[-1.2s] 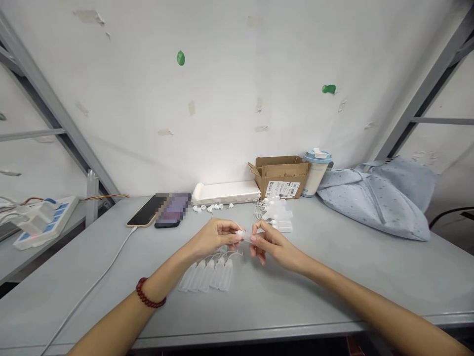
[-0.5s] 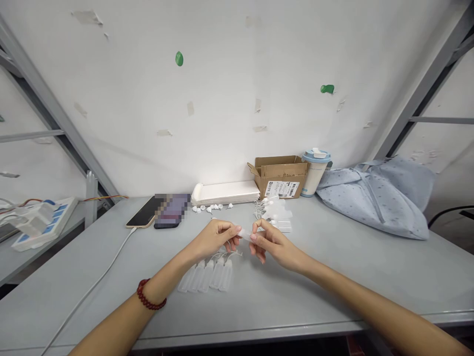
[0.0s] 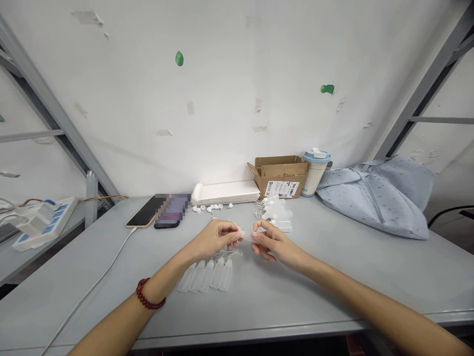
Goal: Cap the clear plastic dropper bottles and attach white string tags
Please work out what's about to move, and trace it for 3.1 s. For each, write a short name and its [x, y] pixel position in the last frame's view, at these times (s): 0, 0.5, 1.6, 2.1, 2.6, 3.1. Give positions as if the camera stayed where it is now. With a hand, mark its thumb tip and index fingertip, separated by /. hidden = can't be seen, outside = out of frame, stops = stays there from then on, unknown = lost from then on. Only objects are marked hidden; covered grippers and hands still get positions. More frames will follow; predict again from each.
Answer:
right hand: [252, 232]/[257, 236] [251, 237]/[251, 230] [254, 226]/[257, 237] [257, 232]/[252, 226] [256, 231]/[253, 237] [254, 228]/[268, 241]

